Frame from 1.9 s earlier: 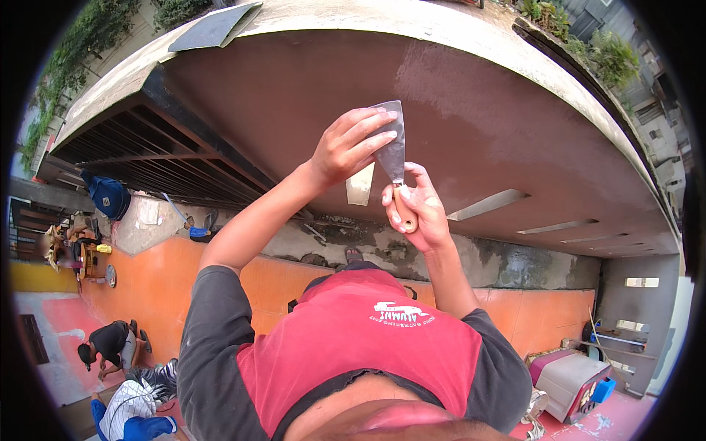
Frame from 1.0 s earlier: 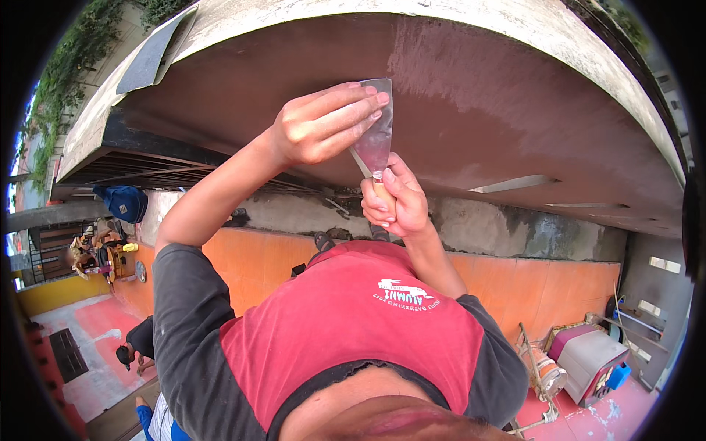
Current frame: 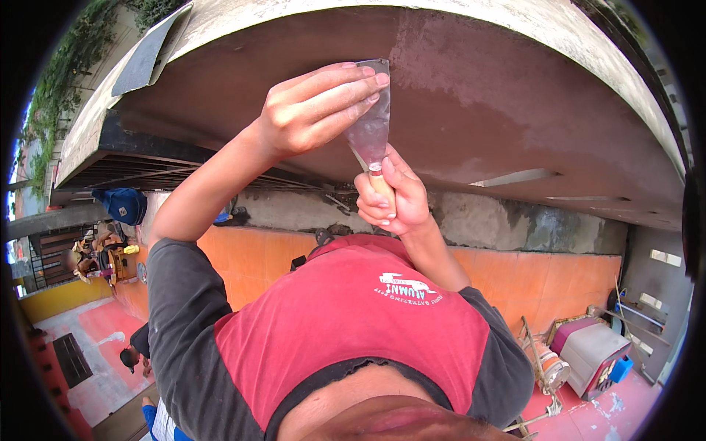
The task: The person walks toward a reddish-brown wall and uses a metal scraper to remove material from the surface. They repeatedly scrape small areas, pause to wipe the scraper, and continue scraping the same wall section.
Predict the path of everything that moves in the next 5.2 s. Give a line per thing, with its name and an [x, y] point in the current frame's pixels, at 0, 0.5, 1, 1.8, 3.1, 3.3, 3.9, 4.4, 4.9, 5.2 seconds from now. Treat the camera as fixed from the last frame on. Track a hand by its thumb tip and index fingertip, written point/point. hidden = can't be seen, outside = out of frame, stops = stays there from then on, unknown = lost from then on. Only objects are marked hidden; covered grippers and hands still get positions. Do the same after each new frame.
metal scraper with wooden handle: [372, 138] [375, 139] [363, 141] [369, 131] [373, 120] [375, 114] [377, 125] [381, 103] [377, 122] [379, 118]
left hand: [354, 105]/[358, 97] [356, 103]/[357, 96] [352, 102]/[350, 96] [355, 88]/[352, 84] [354, 88]/[360, 76] [351, 84]/[358, 74] [357, 92]/[360, 86] [363, 65]/[362, 56] [361, 88]/[358, 83] [363, 87]/[358, 83]
right hand: [390, 156]/[366, 143] [391, 155]/[369, 143] [384, 156]/[361, 145] [392, 144]/[361, 125] [397, 138]/[371, 128] [399, 133]/[372, 124] [400, 147]/[371, 127] [406, 128]/[376, 110] [400, 140]/[367, 119] [403, 136]/[370, 119]

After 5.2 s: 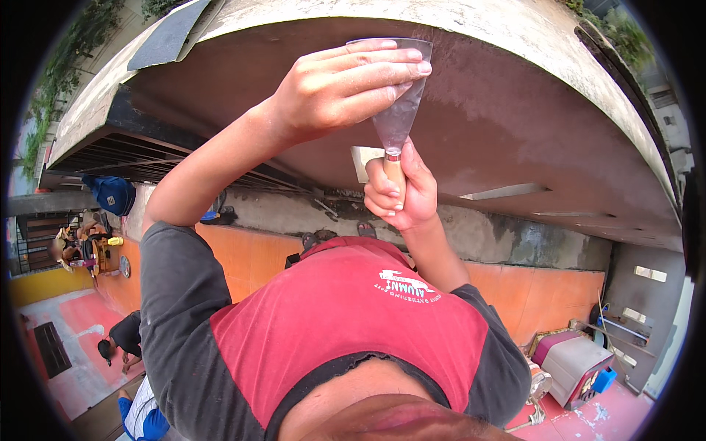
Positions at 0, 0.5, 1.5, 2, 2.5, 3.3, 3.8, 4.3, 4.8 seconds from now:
metal scraper with wooden handle: [395, 125] [389, 129] [397, 115] [396, 129] [405, 154] [480, 195] [349, 205] [447, 249] [457, 272]
left hand: [385, 95]/[381, 90] [379, 95]/[378, 87] [387, 77]/[391, 68] [384, 79]/[390, 73] [361, 158]/[377, 153] [285, 190]/[293, 186] [340, 202]/[358, 216] [367, 258]/[387, 260] outside
right hand: [414, 144]/[384, 125] [409, 147]/[378, 134] [413, 133]/[390, 128] [414, 140]/[396, 142] [422, 171]/[407, 166] [460, 222]/[469, 204] [327, 231]/[343, 212] [423, 258]/[436, 252] [432, 287]/[442, 279]

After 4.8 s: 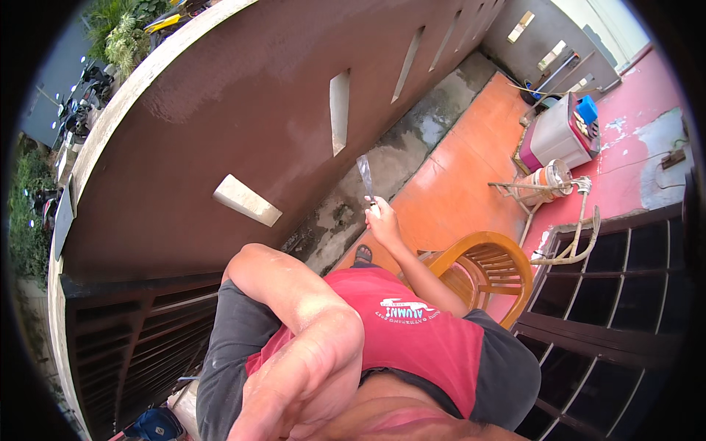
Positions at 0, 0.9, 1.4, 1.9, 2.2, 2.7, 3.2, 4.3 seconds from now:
metal scraper with wooden handle: [367, 183] [396, 160] [343, 137] [220, 157] [215, 156] [199, 164] [194, 163] [187, 161]
left hand: outside [366, 183]/[384, 184] [292, 185]/[307, 174] [200, 138]/[223, 117] [193, 136]/[215, 125] [183, 142]/[203, 135] [180, 140]/[199, 134] [177, 134]/[193, 126]
right hand: [367, 211]/[366, 199] [397, 183]/[396, 169] [351, 161]/[347, 149] [238, 157]/[223, 163] [239, 158]/[234, 167] [229, 166]/[224, 175] [223, 166]/[220, 177] [217, 162]/[214, 176]

